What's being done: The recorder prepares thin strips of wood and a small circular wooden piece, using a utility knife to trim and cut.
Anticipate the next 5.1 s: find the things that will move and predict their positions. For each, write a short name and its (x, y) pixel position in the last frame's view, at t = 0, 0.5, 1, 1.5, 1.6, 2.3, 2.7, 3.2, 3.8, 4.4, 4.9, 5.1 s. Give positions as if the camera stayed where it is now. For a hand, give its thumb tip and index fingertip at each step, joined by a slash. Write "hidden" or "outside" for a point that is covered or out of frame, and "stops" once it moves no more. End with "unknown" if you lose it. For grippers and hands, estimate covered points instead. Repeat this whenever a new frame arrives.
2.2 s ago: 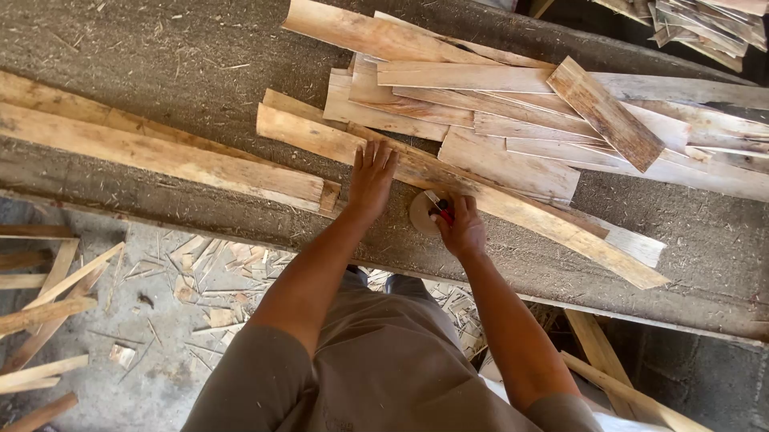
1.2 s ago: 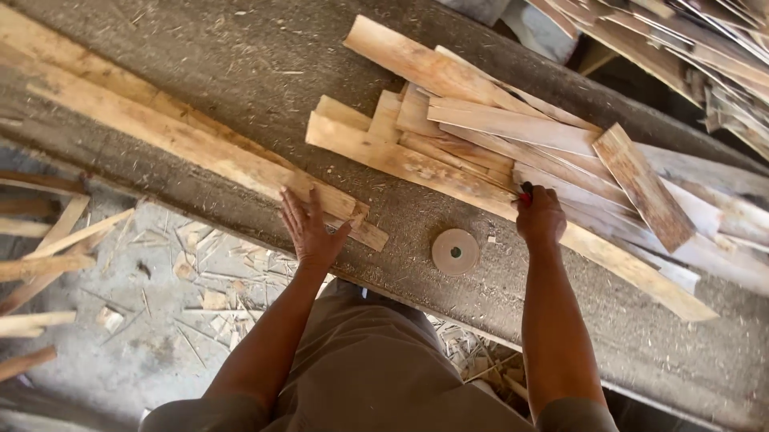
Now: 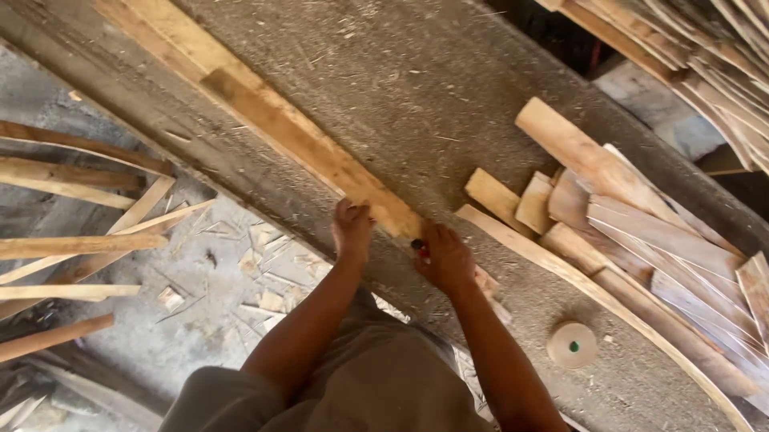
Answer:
red utility knife: (421, 248) (456, 199) (416, 192) (423, 182) (428, 178) (348, 200) (313, 179) (289, 166) (288, 169) (295, 158) (376, 189) (392, 200)
wood strip with split end: (324, 158) (372, 73) (400, 32) stops
long wide wood strip: (210, 50) (225, 72) (229, 52) (250, 49) (251, 44) (183, 89) (127, 78) (76, 43) (69, 47) (69, 22) (84, 19) (85, 24)
left hand: (366, 204)/(356, 197) (311, 164)/(316, 128) (310, 128)/(322, 110) (301, 97)/(290, 72) (284, 107)/(263, 85) (248, 114)/(249, 116) (212, 107)/(214, 106) (167, 98)/(163, 100) (194, 116)/(181, 79) (192, 97)/(183, 61) (189, 91)/(182, 56) (190, 94)/(179, 53)
right hand: (419, 256)/(426, 220) (441, 214)/(467, 183) (410, 190)/(410, 186) (419, 181)/(420, 176) (426, 178)/(427, 172) (345, 192)/(353, 185) (305, 192)/(317, 160) (281, 176)/(295, 145) (279, 177)/(290, 153) (290, 166)/(299, 147) (360, 186)/(381, 192) (376, 196)/(396, 200)

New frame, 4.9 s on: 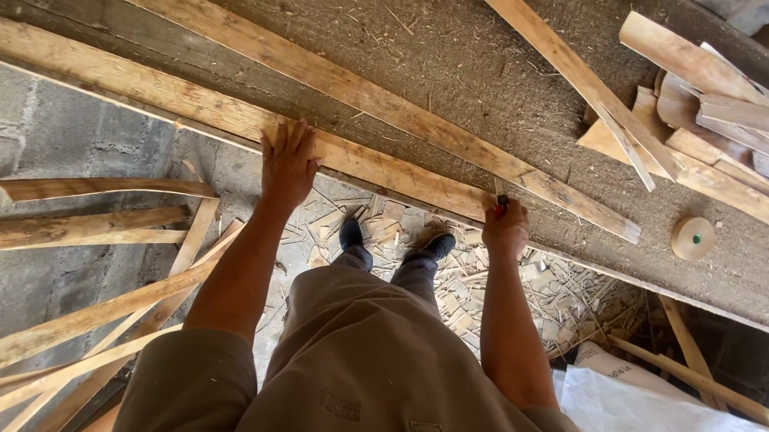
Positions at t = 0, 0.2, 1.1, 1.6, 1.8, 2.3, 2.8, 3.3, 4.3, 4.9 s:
red utility knife: (501, 204) (511, 210) (519, 209) (516, 203) (515, 187) (518, 196) (595, 153) (619, 140) (614, 149) (666, 192)
wood strip with split end: (574, 70) (574, 70) (574, 70) (574, 70) (574, 70) (574, 70) (592, 84) (612, 83) (561, 95) (609, 133)
long wide wood strip: (246, 120) (245, 123) (241, 126) (238, 124) (239, 123) (236, 130) (250, 147) stops
long stained wood strip: (402, 115) (402, 115) (402, 115) (402, 115) (402, 115) (409, 120) (460, 126) (460, 126) (460, 126) (426, 124)
left hand: (321, 159)/(313, 128) (321, 161)/(308, 127) (311, 166)/(285, 126) (310, 164)/(287, 126) (312, 164)/(291, 126) (317, 159)/(285, 128) (386, 173)/(363, 136) (447, 172)/(433, 134) (513, 101)/(502, 105) (426, 142)/(437, 124)
right hand: (485, 205)/(504, 205) (494, 210)/(514, 209) (497, 211)/(509, 217) (500, 207)/(518, 209) (503, 195)/(520, 176) (507, 208)/(519, 187) (576, 164)/(612, 134) (606, 146)/(630, 135) (620, 139)/(618, 142) (647, 190)/(660, 200)

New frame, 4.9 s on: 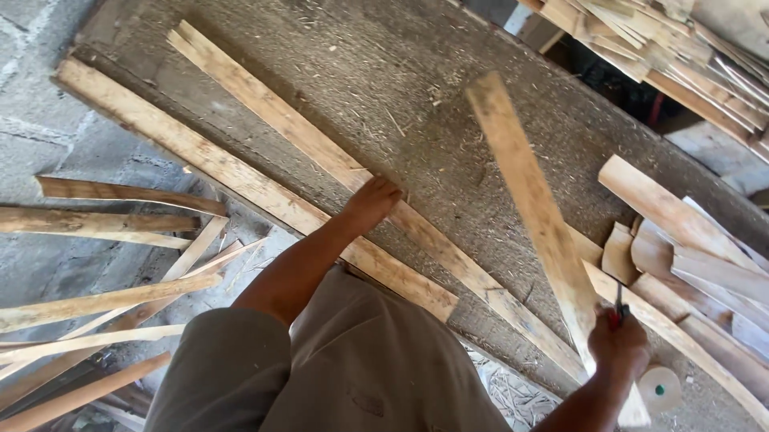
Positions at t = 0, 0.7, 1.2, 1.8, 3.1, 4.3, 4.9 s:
red utility knife: (618, 313) (624, 315) (561, 291) (421, 218) (425, 170) (469, 235) (473, 230)
wood strip with split end: (553, 240) (554, 204) (489, 200) (330, 180) (321, 188) stops
long stained wood strip: (373, 192) (358, 168) (345, 137) (337, 139) (358, 108) (376, 143) (376, 140)
left hand: (386, 207)/(399, 194) (390, 196)/(393, 195) (378, 159)/(379, 156) (284, 140)/(268, 153) (324, 128)/(318, 103) (443, 220)/(463, 218) (451, 215)/(457, 210)
right hand: (598, 306)/(613, 321) (603, 311)/(606, 322) (542, 282)/(549, 293) (420, 219)/(429, 205) (426, 176)/(439, 153) (470, 243)/(475, 237) (470, 247)/(476, 232)

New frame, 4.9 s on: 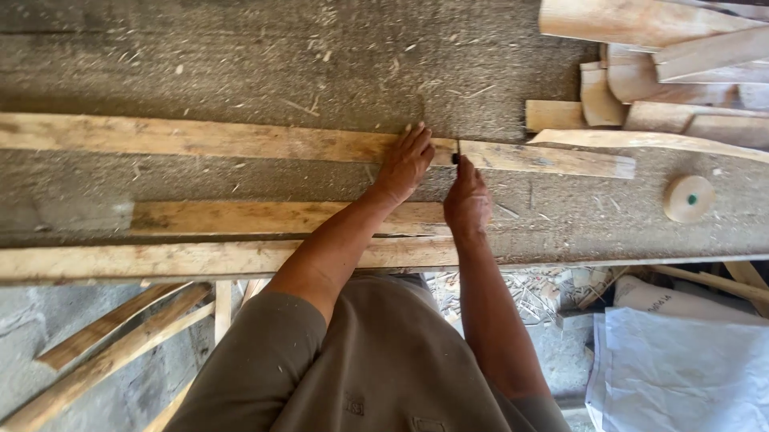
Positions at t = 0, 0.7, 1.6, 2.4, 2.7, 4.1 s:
red utility knife: (458, 162) (447, 162) (428, 156) (424, 178) (432, 168) (441, 206)
long stained wood strip: (306, 144) (338, 147) (324, 146) (323, 142) (322, 142) (316, 141)
left hand: (427, 158)/(430, 150) (429, 153)/(433, 142) (411, 154)/(408, 143) (407, 153)/(408, 138) (410, 154)/(406, 141) (403, 158)/(403, 148)
right hand: (464, 181)/(462, 162) (453, 178)/(452, 155) (439, 176)/(435, 153) (435, 197)/(427, 173) (438, 182)/(433, 167) (458, 194)/(461, 185)

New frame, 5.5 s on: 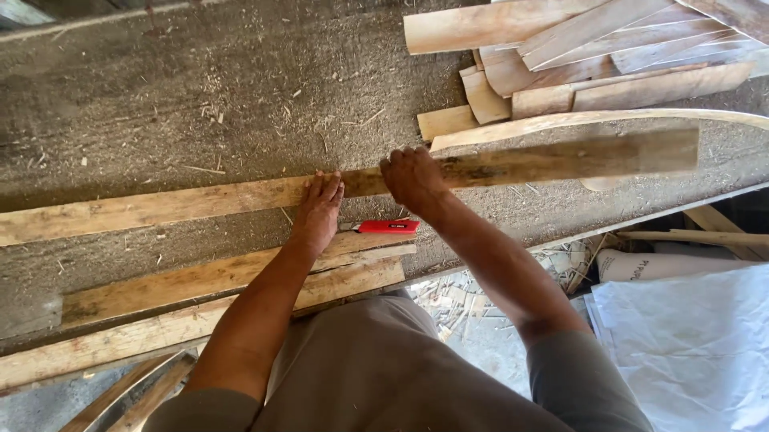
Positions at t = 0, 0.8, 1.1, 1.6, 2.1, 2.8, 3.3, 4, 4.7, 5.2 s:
long stained wood strip: (288, 191) (262, 190) (157, 189) (155, 261) (168, 199) (207, 173) stops
short wood strip offcut with pale tip: hidden hidden (462, 187) (518, 247) (521, 197) stops
pale wide wood strip: (607, 22) (607, 22) (607, 22) (607, 22) (607, 22) (607, 22) (607, 22) (607, 22) (623, 13) (648, 13)
short brown mottled wood slat: (735, 14) (735, 14) (735, 14) (735, 14) (735, 14) (735, 14) (735, 14) (735, 14) outside outside
left hand: (330, 208)/(344, 179) (343, 199)/(344, 164) (346, 211)/(350, 173) (338, 174)/(323, 134) (357, 182)/(371, 156) (383, 201)/(372, 159) (382, 200)/(370, 159) (352, 192)/(370, 166) stops
right hand: (400, 182)/(393, 168) (426, 198)/(414, 172) (429, 193)/(414, 166) (441, 219)/(440, 188) (469, 210)/(466, 172) (556, 103)/(544, 89) (552, 108)/(559, 102) (558, 115)/(548, 105) (537, 69)/(538, 64) (538, 78)/(539, 69)

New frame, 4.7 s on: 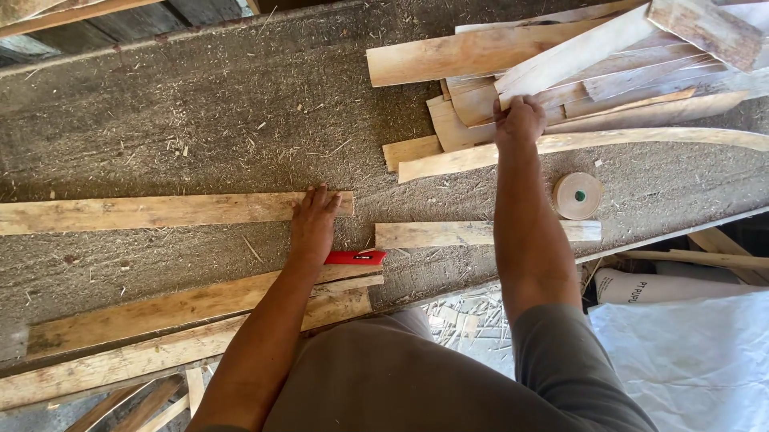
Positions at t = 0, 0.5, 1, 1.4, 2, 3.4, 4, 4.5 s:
wood strip with split end: (207, 302) (207, 302) (207, 302) (207, 302) (170, 304) (67, 293) stops
long stained wood strip: (162, 211) (162, 211) (171, 207) (167, 209) (80, 242) (17, 254) (6, 253) outside
pale wide wood strip: (595, 46) (614, 51) (582, 62) (290, 70) stops
short brown mottled wood slat: (705, 30) (718, 36) (689, 54) hidden hidden hidden hidden hidden
left hand: (325, 218)/(340, 193) (325, 218)/(340, 192) (329, 208)/(334, 189) (309, 231)/(303, 208) (209, 298)/(188, 287) outside outside outside
right hand: (518, 93)/(519, 88) (516, 104)/(516, 95) (495, 100)/(483, 91) (363, 199)/(352, 179) (323, 195)/(304, 178) (306, 209)/(287, 174) (302, 199)/(288, 164) (283, 183)/(259, 152)

